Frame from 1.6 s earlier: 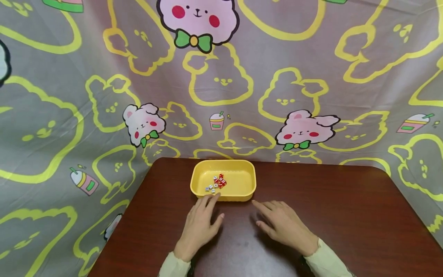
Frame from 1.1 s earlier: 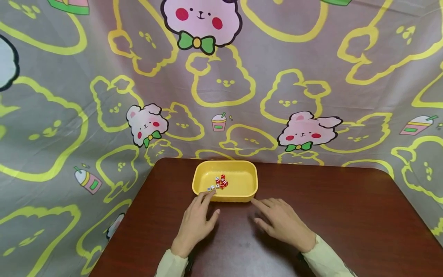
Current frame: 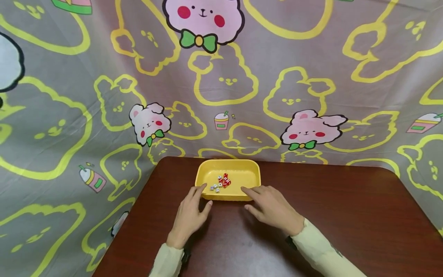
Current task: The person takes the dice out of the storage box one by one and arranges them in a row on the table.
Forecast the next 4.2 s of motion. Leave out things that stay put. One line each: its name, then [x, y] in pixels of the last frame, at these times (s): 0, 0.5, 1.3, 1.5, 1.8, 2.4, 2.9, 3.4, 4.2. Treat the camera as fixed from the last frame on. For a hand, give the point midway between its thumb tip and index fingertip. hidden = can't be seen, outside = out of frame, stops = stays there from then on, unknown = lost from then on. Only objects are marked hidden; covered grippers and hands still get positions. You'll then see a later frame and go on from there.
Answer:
left hand: [209, 193] [203, 190] [197, 185] stops
right hand: [243, 199] [241, 194] [236, 186] [233, 184] [231, 182] [230, 178] [228, 173] [225, 171] [227, 180]

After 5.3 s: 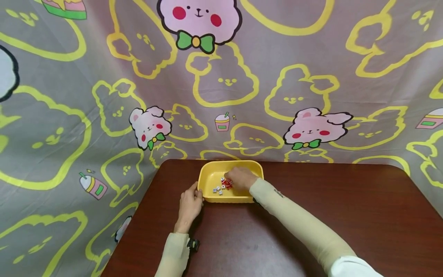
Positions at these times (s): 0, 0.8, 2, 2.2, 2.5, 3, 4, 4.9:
red die with white pips: [230, 184] [231, 182] [233, 177] [234, 178] [234, 179] [236, 182] [236, 192] [234, 200]
right hand: [233, 184] [233, 182] [233, 180] [234, 181] [234, 182] [237, 184] [235, 193] [235, 202]

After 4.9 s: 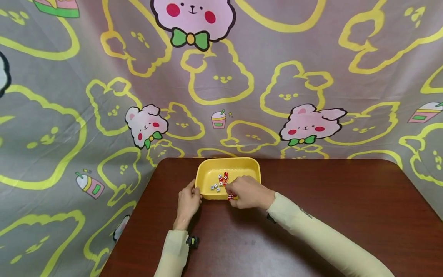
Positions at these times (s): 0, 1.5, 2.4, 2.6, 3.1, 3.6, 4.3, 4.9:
red die with white pips: [230, 196] [231, 207] [230, 211] stops
right hand: [232, 199] [233, 211] [233, 214] [234, 214] [234, 215] [233, 215] [231, 218] [228, 214]

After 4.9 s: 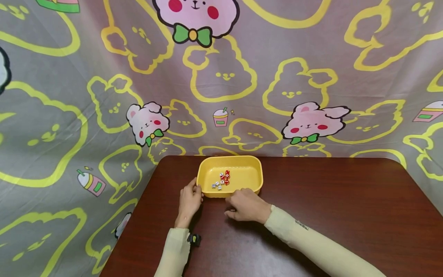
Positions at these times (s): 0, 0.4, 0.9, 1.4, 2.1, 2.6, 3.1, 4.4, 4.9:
right hand: [230, 212] [228, 208] [227, 202] [227, 198] [225, 192] [226, 189] [224, 185] [224, 178] [224, 174]

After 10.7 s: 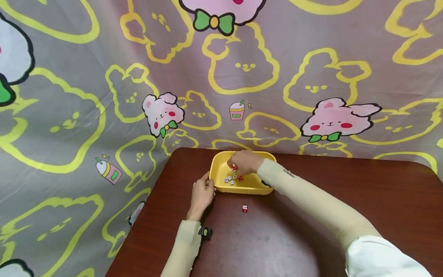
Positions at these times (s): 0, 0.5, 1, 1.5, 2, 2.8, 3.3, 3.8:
red die with white pips: [235, 168] [235, 167] [237, 170] [237, 172] [239, 173] [243, 176] [246, 182] [247, 186]
right hand: [235, 172] [235, 171] [235, 173] [237, 176] [238, 176] [244, 180] [244, 185] [247, 190]

